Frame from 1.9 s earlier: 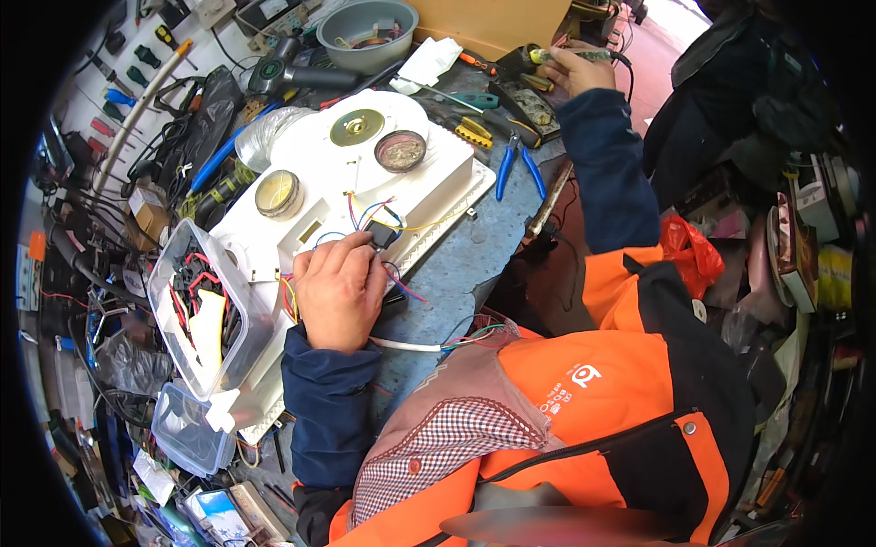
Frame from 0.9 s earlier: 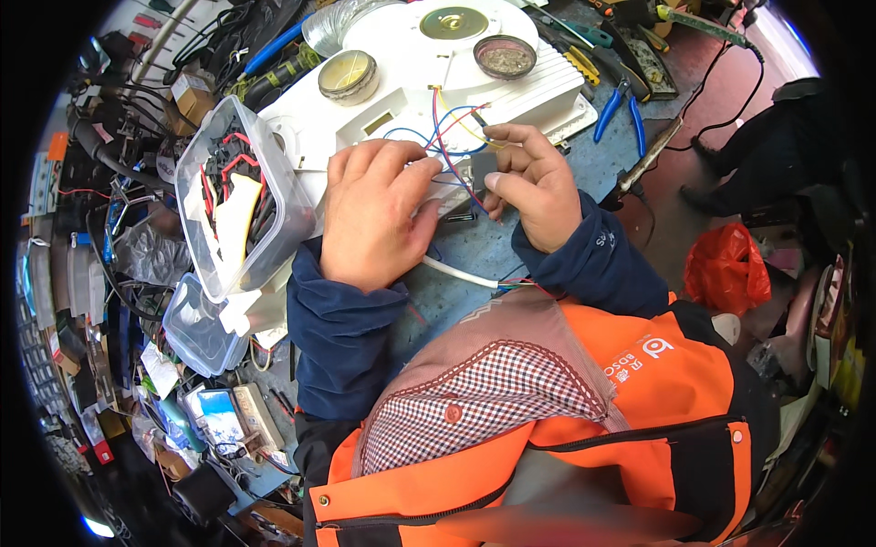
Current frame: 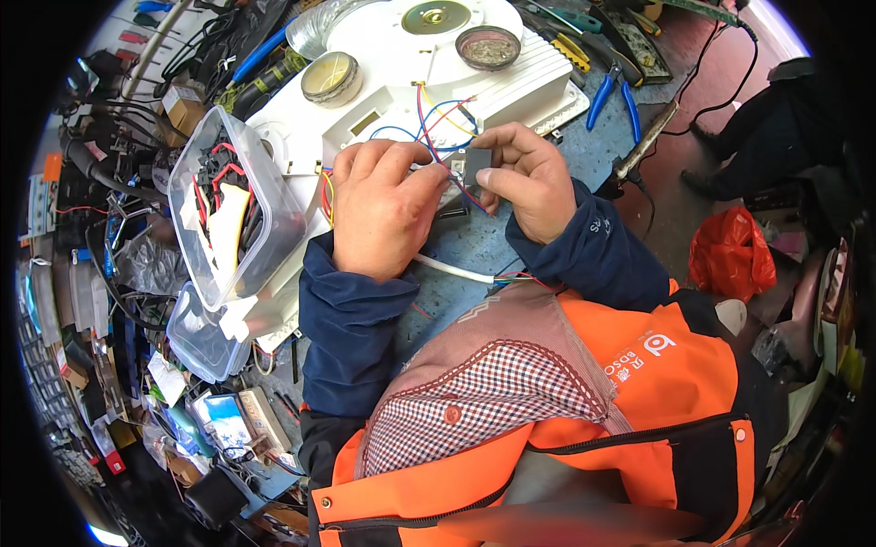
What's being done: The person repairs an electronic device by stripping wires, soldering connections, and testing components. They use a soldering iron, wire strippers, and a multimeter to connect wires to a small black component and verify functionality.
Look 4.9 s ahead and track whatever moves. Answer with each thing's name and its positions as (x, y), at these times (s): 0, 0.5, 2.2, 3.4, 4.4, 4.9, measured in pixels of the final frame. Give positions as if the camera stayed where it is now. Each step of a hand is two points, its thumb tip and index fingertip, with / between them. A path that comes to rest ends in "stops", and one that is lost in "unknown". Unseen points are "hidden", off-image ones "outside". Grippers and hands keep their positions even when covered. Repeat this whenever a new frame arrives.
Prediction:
thin yellow wire: (453, 122) (453, 122) (453, 122) (490, 142) (544, 165) (539, 164)
left hand: (435, 186)/(443, 171) (437, 188)/(446, 169) (431, 221)/(412, 207) (524, 199)/(536, 162) (521, 174)/(529, 163) (527, 180)/(530, 165)
right hand: (483, 175)/(472, 147) (479, 178)/(467, 149) (487, 184)/(480, 173) (546, 189)/(540, 174) (576, 151)/(562, 157) (544, 157)/(549, 157)

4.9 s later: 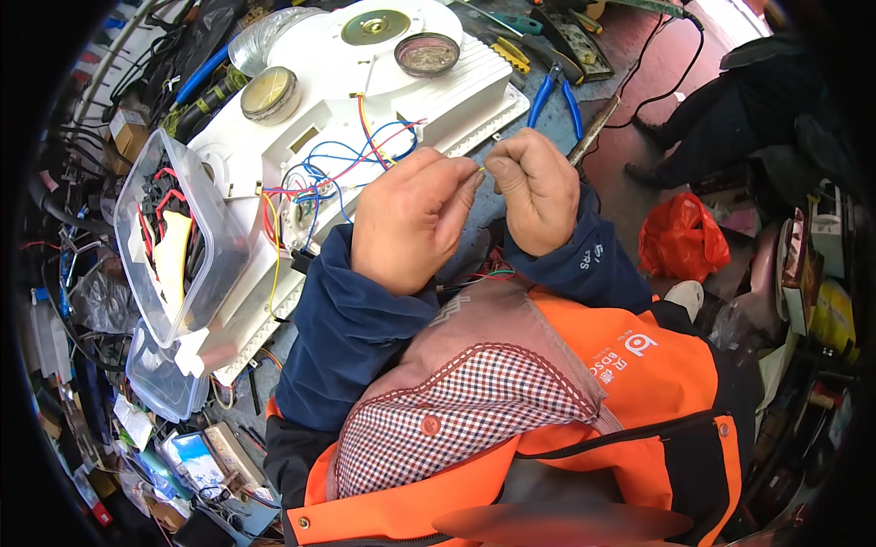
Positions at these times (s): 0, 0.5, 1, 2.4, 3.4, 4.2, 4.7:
thin yellow wire: (480, 168) (467, 160) (468, 164) (448, 145) (455, 153) (494, 140) hidden
blue-handled wire cutters: (554, 93) (554, 93) (554, 93) (507, 181) (504, 186) (539, 94) hidden
left hand: (469, 185)/(471, 170) (455, 173)/(456, 163) (455, 175)/(461, 159) (443, 157)/(455, 146) (447, 163)/(460, 153) (470, 157)/(474, 148) (468, 181)/(474, 168)
right hand: (486, 161)/(491, 160) (481, 164)/(486, 153) (483, 145)/(478, 178) (498, 197)/(490, 166) (489, 207)/(472, 168) (540, 58)/(541, 37) (163, 167)/(158, 160)

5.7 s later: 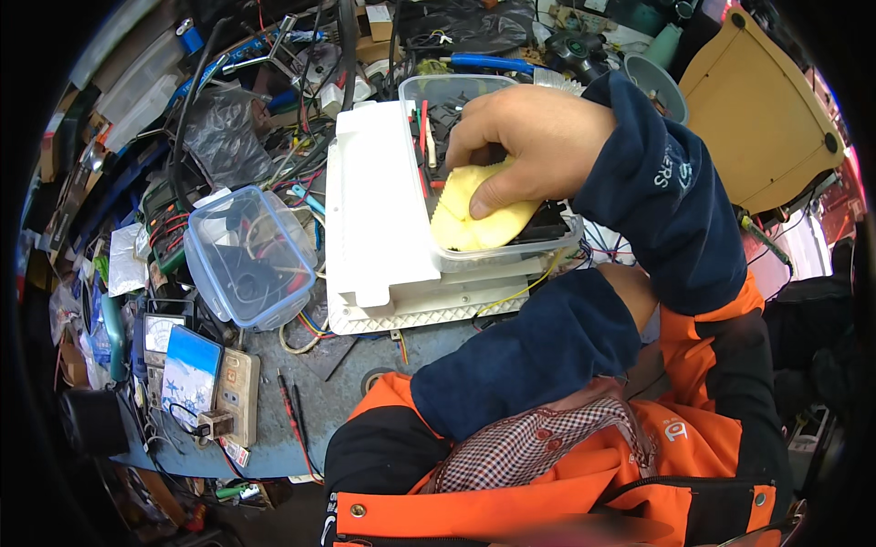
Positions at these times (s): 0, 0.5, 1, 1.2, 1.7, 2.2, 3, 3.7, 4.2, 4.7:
yellow cloth: (479, 209) (460, 97) (451, 95) stops
short black heat-shrink tube: hidden hidden hidden hidden hidden hidden hidden hidden (548, 115) (669, 278)
left hand: (639, 304)/(650, 285) (632, 309)/(640, 292) (648, 296)/(655, 277) (651, 299)/(659, 278) (651, 300)/(657, 276) (651, 291)/(658, 269) (650, 293)/(657, 270) (641, 305)/(651, 282) (636, 288)/(630, 284) (641, 271)/(637, 270)
right hand: (475, 192)/(462, 162) (462, 75)/(465, 50) (494, 186)/(472, 168) (491, 158)/(475, 145) (489, 153)/(474, 142) (490, 165)/(479, 150) (483, 161)/(473, 145) (486, 137)/(473, 124) (559, 120)/(539, 111) (675, 282)/(670, 266)

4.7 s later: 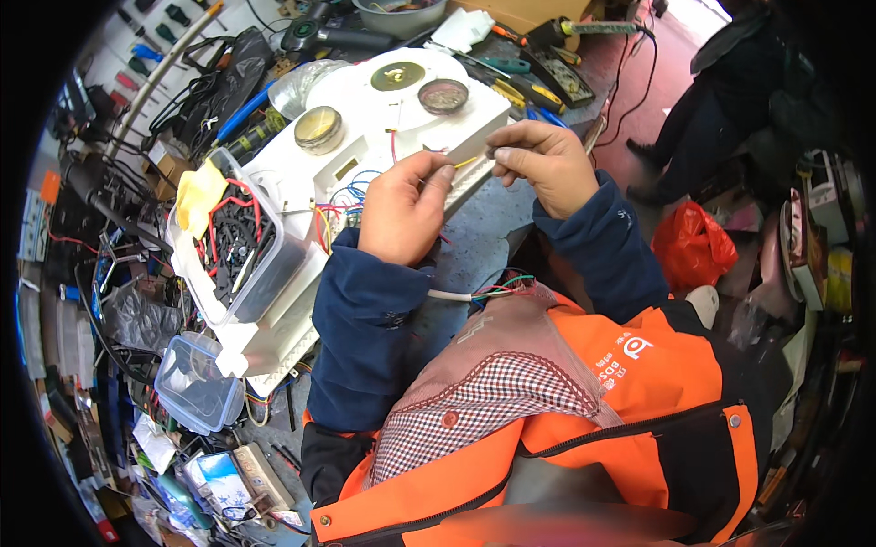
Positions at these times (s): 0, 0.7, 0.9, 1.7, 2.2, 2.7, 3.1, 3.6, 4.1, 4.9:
short black heat-shrink tube: (490, 152) (446, 141) (266, 201) hidden hidden hidden hidden hidden hidden hidden
short black heat-shrink tube: hidden hidden hidden hidden hidden hidden (219, 140) (481, 165) (478, 162) (471, 165)
left hand: (449, 172)/(452, 172) (466, 176)/(463, 175) (457, 162)/(453, 123) (488, 158)/(467, 122) (484, 172)/(480, 139) (485, 164)/(472, 130) (470, 175)/(472, 170) (444, 178)/(448, 179) stops
right hand: (497, 151)/(484, 140) (454, 147)/(432, 133) (284, 197)/(258, 198) (241, 219)/(238, 211) (228, 202)/(224, 200) (239, 202)/(241, 201) (227, 131)/(222, 129) (488, 164)/(477, 151) (484, 161)/(472, 147) (475, 165)/(464, 149)

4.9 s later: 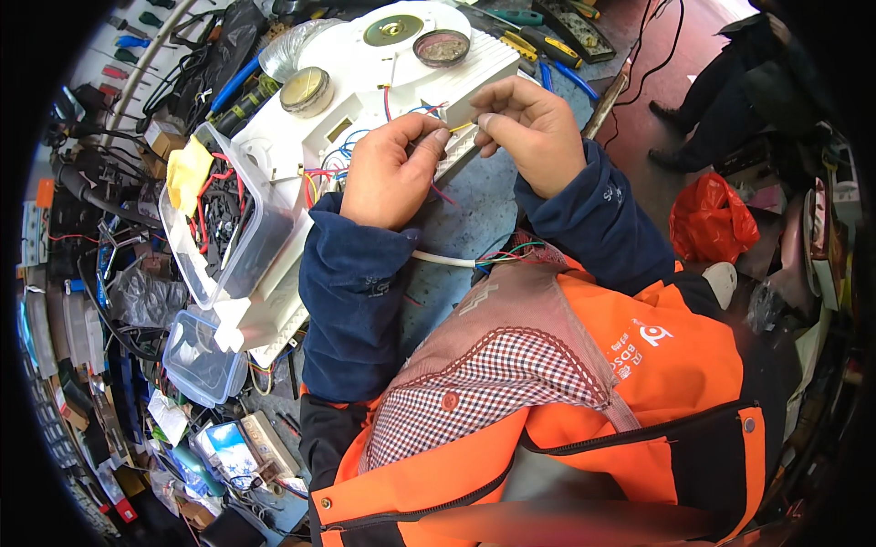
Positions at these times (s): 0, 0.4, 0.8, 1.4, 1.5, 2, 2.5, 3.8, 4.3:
thin yellow wire: (458, 129) (450, 131) (453, 126) (408, 101) (405, 97) (404, 100) (407, 96) (385, 100) (386, 98)
short black heat-shrink tube: (475, 120) (460, 131) (453, 128) hidden hidden hidden hidden hidden hidden
thin white flux swab: (393, 68) (393, 68) (393, 68) (353, 71) (348, 72) (322, 75) hidden (416, 81) (417, 78)
left hand: (443, 136)/(445, 136) (451, 139)/(453, 129) (449, 141)/(450, 128) (411, 110)/(421, 115) (409, 112)/(418, 112) (404, 107)/(416, 112) (398, 109)/(408, 112) (388, 112)/(397, 116) (389, 112)/(397, 116)
right hand: (480, 121)/(467, 104) (467, 131)/(455, 111) (465, 130)/(456, 113) (329, 51)/(318, 48) (323, 64)/(313, 65) (322, 55)/(318, 58) (323, 47)/(313, 51) (433, 80)/(429, 72) (435, 74)/(432, 65)

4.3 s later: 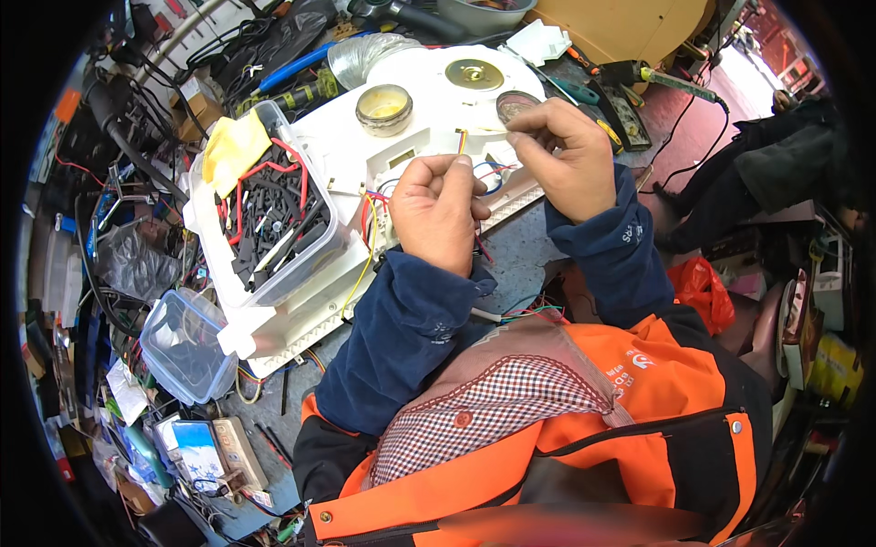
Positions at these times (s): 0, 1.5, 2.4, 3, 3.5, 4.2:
soldering iron with clear and yellow handle: (676, 83) (698, 160) (693, 159) (692, 158) (692, 158) (666, 171)
thin yellow wire: (463, 144) (453, 197) (443, 216) (441, 216) (442, 216) (473, 182)
thin white flux swab: (489, 131) (470, 116) stops
left hand: (463, 159)/(466, 164) (447, 207)/(447, 197) (440, 221)/(437, 215) (440, 222)/(437, 217) (439, 222)/(437, 216) (471, 192)/(470, 194)
right hand: (514, 137)/(514, 127) (701, 150)/(705, 155) (692, 152)/(701, 155) (692, 151)/(699, 155) (691, 152)/(699, 155) (695, 180)/(704, 167)

